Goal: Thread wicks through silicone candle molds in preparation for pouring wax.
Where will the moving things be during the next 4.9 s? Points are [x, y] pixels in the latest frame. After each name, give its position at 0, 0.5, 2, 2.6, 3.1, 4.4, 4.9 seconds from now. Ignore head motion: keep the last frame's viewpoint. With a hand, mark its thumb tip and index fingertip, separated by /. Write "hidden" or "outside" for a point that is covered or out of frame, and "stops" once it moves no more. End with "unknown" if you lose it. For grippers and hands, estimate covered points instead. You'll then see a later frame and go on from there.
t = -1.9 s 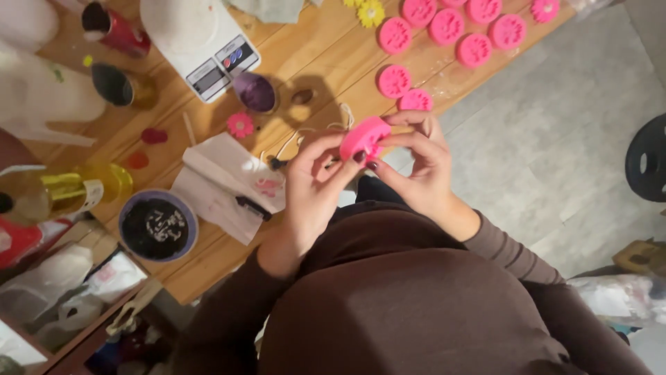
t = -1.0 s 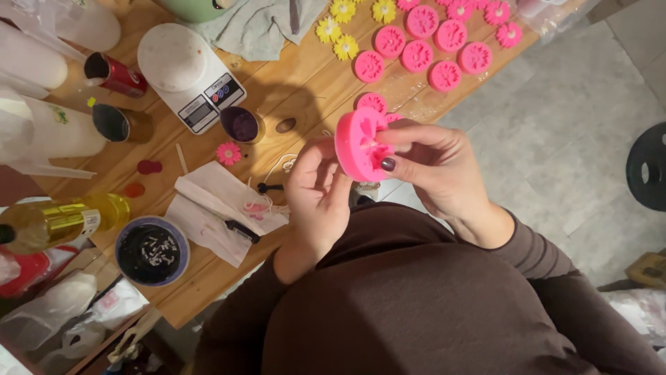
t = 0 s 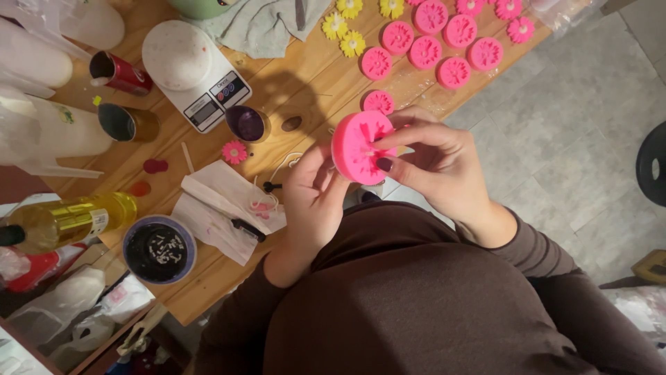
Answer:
pink silicone flower mold: [364, 147] [360, 149] [366, 144] [417, 106] [407, 90] [401, 94] [409, 81]
pink silicone flower mold: [397, 128] [397, 128] [397, 128] [397, 128] [397, 128] [397, 128] [379, 167]
left hand: [352, 164]/[350, 138] [353, 165]/[351, 149] [357, 153]/[359, 141] [407, 101]/[406, 111] [399, 97]/[398, 93] [396, 95]/[393, 93] [366, 192]/[354, 179]
right hand: [386, 169]/[380, 144] [383, 171]/[373, 145] [373, 154]/[372, 141] [424, 118]/[423, 105] [413, 113]/[416, 96] [407, 124]/[412, 119] [393, 161]/[399, 162]

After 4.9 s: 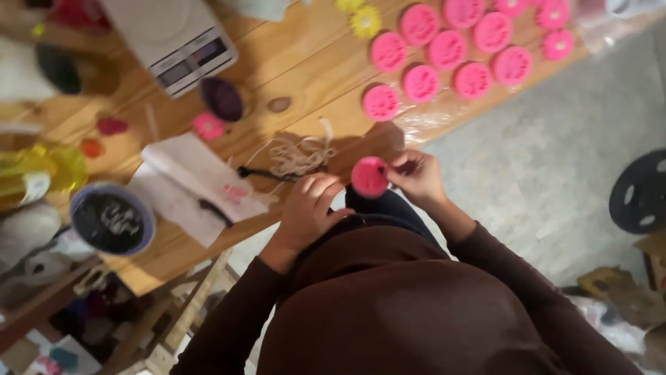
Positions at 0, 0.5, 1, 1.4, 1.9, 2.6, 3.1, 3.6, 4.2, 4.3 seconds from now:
pink silicone flower mold: [369, 176] [220, 231] [181, 233] [181, 222] [193, 224] [205, 253] [207, 259] [210, 267] [220, 266] [219, 266]
white wick string: [300, 154] [300, 154] [284, 157] [247, 199] [236, 236] [216, 251] [216, 248] [201, 251] stops
left hand: [350, 207]/[339, 190] [222, 244]/[215, 238] [182, 243]/[178, 240] [178, 230]/[172, 225] [182, 240]/[187, 226] [200, 264]/[196, 244] [199, 281]/[192, 259] [206, 291]/[179, 255] [226, 279]/[202, 252] [223, 280]/[200, 255]
right hand: [386, 169]/[391, 171] [265, 180]/[265, 175] [239, 172]/[247, 168] [299, 201]/[289, 183] [266, 222]/[255, 207] [236, 268]/[238, 263] [238, 267]/[238, 260] [233, 274]/[251, 264] [242, 273]/[244, 255] [243, 272]/[247, 256]

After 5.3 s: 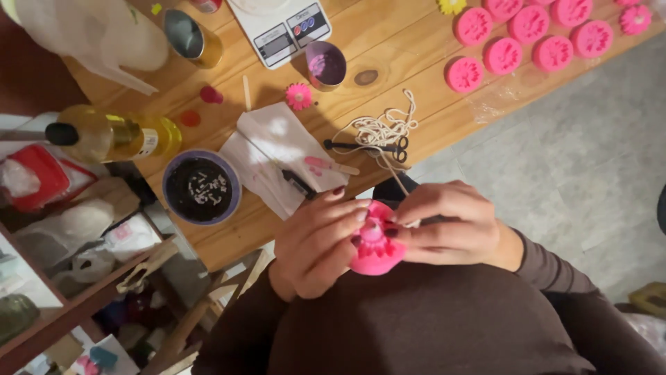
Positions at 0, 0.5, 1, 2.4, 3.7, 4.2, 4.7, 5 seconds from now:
pink silicone flower mold: [376, 240] [379, 250] [375, 235] [379, 261] [388, 269] [382, 249] [337, 180] [307, 164]
left hand: [352, 233]/[353, 227] [362, 245]/[357, 244] [370, 233]/[364, 219] [367, 264]/[368, 260] [373, 277]/[376, 271] [359, 270]/[360, 254] [348, 192]/[336, 170] [325, 177]/[305, 147]
right hand: [391, 249]/[399, 233] [395, 239]/[390, 224] [388, 225]/[390, 220] [397, 262]/[393, 254] [398, 261]/[396, 247] [409, 224]/[399, 223] [374, 171]/[356, 159] [401, 135]/[391, 128]

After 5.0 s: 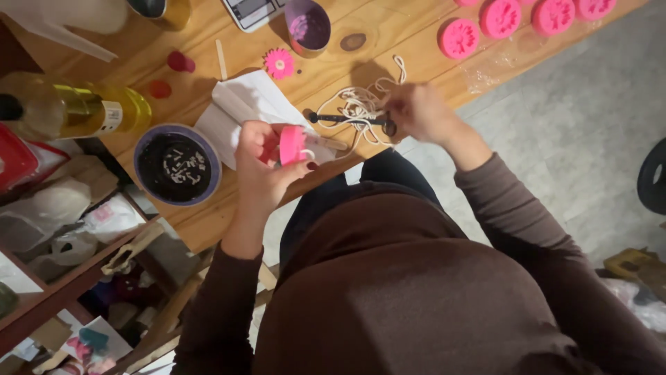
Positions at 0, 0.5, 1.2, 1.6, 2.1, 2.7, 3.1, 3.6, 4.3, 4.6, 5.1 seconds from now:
pink silicone flower mold: [292, 147] [264, 156] [267, 132] [270, 131] [272, 128] [272, 127] [274, 124] [333, 124] [472, 117] [534, 84] [568, 80]
black wick trimmer scissors: [354, 120] [355, 110] [352, 167] [354, 158] [348, 153] [347, 151] [360, 112] [368, 112] [358, 111] stops
left hand: [312, 160]/[290, 128] [282, 140]/[273, 145] [253, 120]/[270, 116] [253, 119]/[277, 118] [256, 117]/[278, 113] [257, 115]/[276, 113] [266, 110]/[273, 104] [325, 119]/[321, 119] [457, 118]/[461, 107] [523, 102]/[524, 82] [557, 112]/[562, 78]
right hand: [393, 113]/[382, 106] [392, 124]/[384, 112] [410, 194]/[388, 192] [399, 182]/[385, 186] [395, 177]/[379, 182] [385, 176]/[383, 179] [393, 136]/[388, 121] [379, 128]/[378, 114] [494, 131]/[488, 123] [534, 104]/[546, 94] [562, 98]/[580, 84]

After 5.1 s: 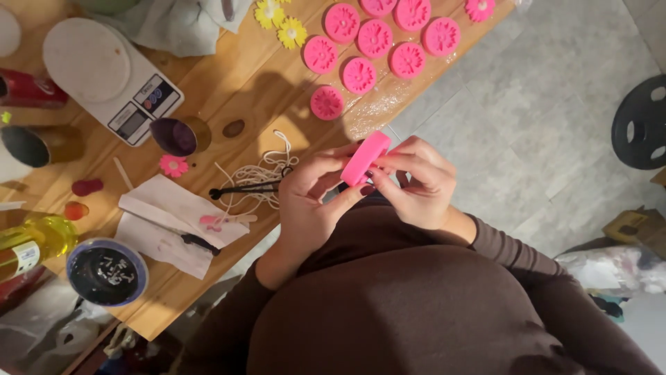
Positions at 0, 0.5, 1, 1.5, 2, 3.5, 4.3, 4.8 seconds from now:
pink silicone flower mold: [365, 158] [348, 165] [337, 169] [334, 142] [333, 144] [377, 108] [385, 101] [385, 102]
left hand: [364, 190]/[353, 162] [344, 192]/[341, 171] [330, 192]/[324, 170] [317, 162]/[319, 146] [321, 158]/[324, 141] [370, 117]/[367, 111] [368, 124]/[369, 115] [379, 118]/[383, 105]
right hand: [373, 171]/[377, 159] [361, 169]/[364, 167] [370, 172]/[374, 166] [370, 141]/[360, 128] [368, 149]/[361, 129] [383, 115]/[385, 105] [387, 107]/[388, 103] [397, 132]/[392, 112]

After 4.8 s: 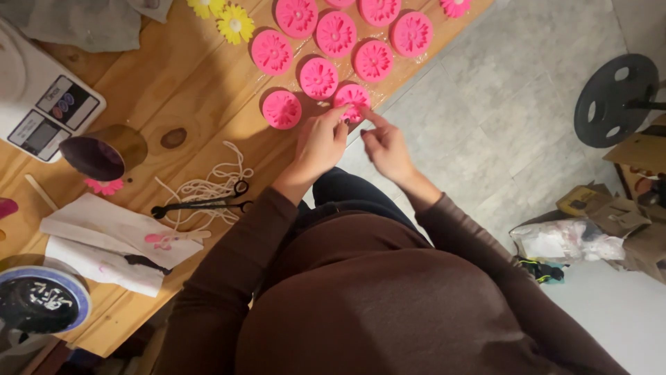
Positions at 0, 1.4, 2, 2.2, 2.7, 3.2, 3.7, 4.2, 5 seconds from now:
pink silicone flower mold: [282, 109] [282, 109] [217, 207] [183, 284] [160, 300] [143, 290] [113, 299] [89, 313] outside
white wick string: [208, 195] [208, 195] [208, 195] [208, 195] [208, 195] [208, 195] [210, 208] [148, 257] [79, 336]
black wick trimmer scissors: [203, 204] [203, 204] [203, 204] [203, 204] [174, 228] [202, 195] [141, 207] stops
left hand: [345, 121]/[350, 106] [292, 195]/[289, 184] [163, 303]/[136, 284] [188, 286]/[174, 273] [164, 300]/[153, 293] [149, 291]/[134, 286] [114, 303]/[105, 295] [83, 329]/[78, 314] outside
right hand: [365, 134]/[361, 111] [324, 143]/[317, 131] [249, 215]/[231, 208] [209, 256]/[198, 256] [192, 213]/[191, 210] [247, 152]/[241, 151] [186, 198]/[183, 193] [150, 256]/[134, 249] outside

